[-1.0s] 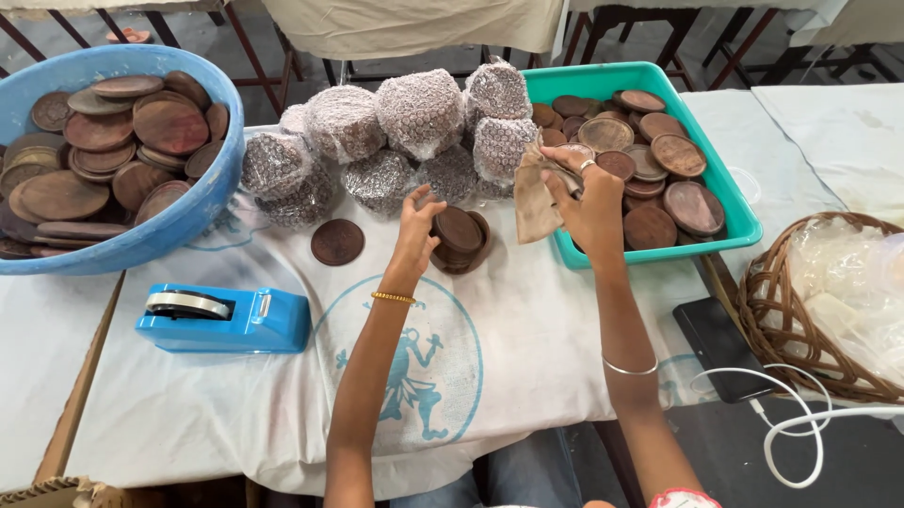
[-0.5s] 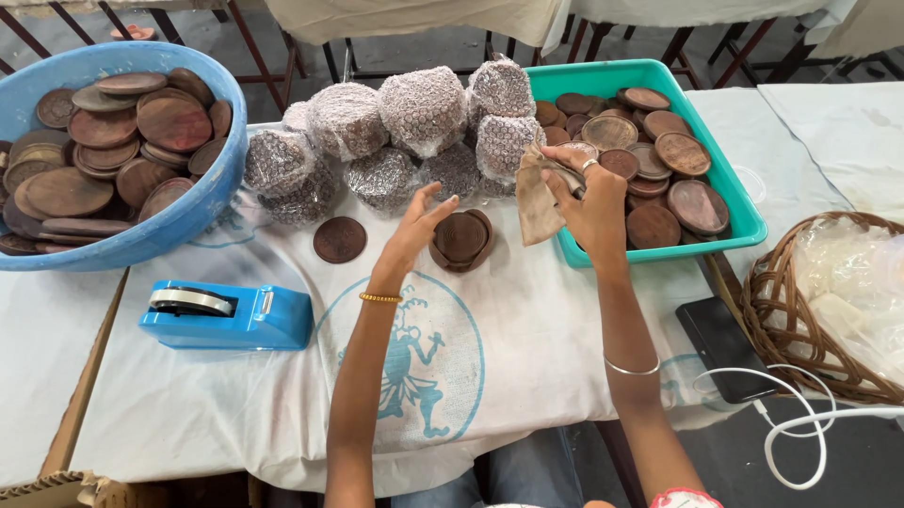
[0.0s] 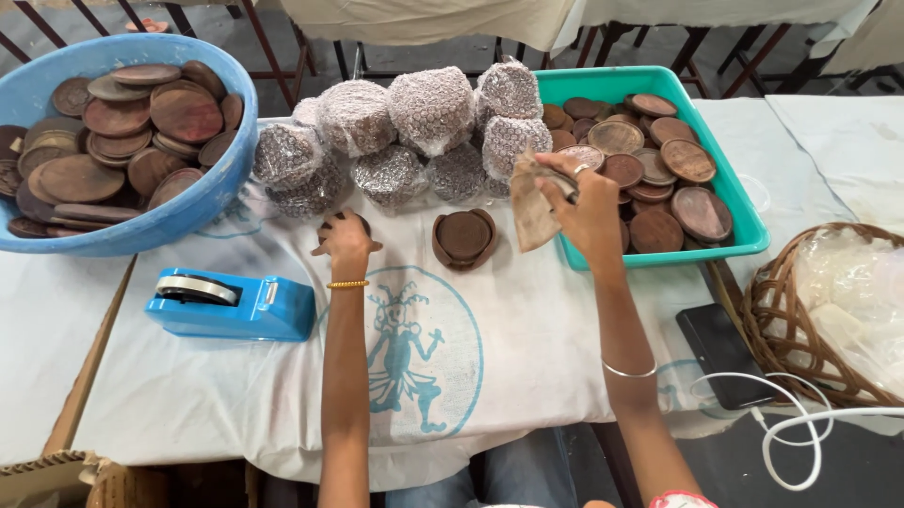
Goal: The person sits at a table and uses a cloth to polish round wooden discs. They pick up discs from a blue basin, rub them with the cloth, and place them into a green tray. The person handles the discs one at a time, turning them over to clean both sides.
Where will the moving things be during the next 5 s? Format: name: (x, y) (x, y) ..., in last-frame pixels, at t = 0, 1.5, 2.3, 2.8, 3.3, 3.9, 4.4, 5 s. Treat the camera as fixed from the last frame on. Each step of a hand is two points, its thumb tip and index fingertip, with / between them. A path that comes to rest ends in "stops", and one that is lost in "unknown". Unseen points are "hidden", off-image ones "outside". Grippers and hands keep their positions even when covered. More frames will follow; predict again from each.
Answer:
beige polishing cloth: (535, 205) (447, 224) (470, 210) (467, 212) (459, 208) (438, 223) (444, 228) (457, 225)
dark brown wooden disc: (346, 231) (444, 240) (455, 236) (448, 235) (447, 236) (467, 232) (461, 227) (468, 235)
left hand: (374, 243)/(334, 211) (426, 225)/(460, 207) (431, 226)/(460, 205) (426, 223)/(460, 201) (421, 222)/(454, 203) (429, 227)/(451, 211) (421, 220)/(461, 204) (434, 218)/(464, 206)
right hand: (539, 179)/(543, 151) (455, 258)/(447, 227) (471, 241)/(475, 206) (466, 244)/(467, 207) (463, 248)/(456, 219) (450, 258)/(439, 228) (456, 264)/(448, 234) (451, 265)/(454, 226)

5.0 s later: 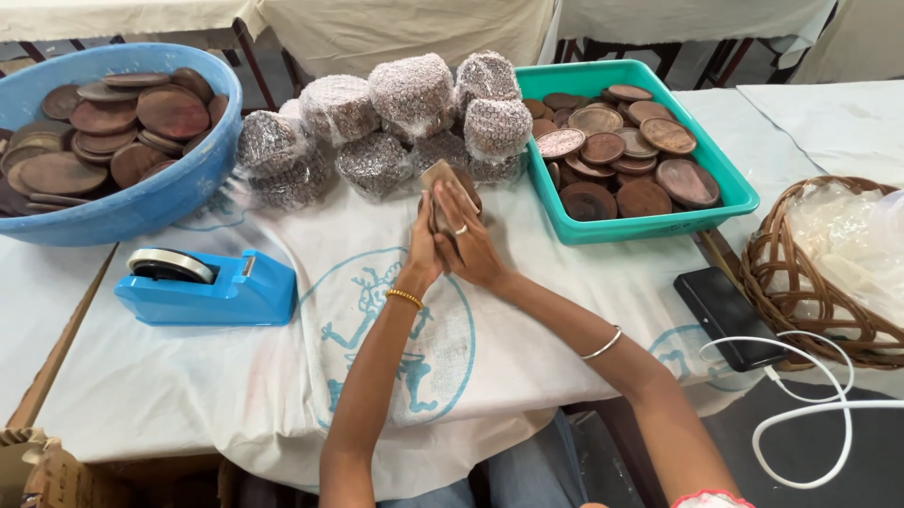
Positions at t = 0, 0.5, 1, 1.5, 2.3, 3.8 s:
beige polishing cloth: (442, 186) (425, 189) (429, 189) (437, 185) (447, 202) (432, 232)
dark brown wooden disc: (453, 198) (453, 194) (462, 197) (453, 207) (438, 223) (411, 199)
left hand: (421, 193)/(451, 185) (418, 198)/(444, 183) (417, 195)/(452, 182) (440, 203)/(453, 184) (424, 200)/(459, 172) (369, 188)/(414, 162)
right hand: (438, 230)/(439, 187) (439, 224)/(432, 188) (444, 221)/(435, 185) (445, 218)/(437, 184) (465, 203)/(454, 170) (453, 242)/(447, 237)

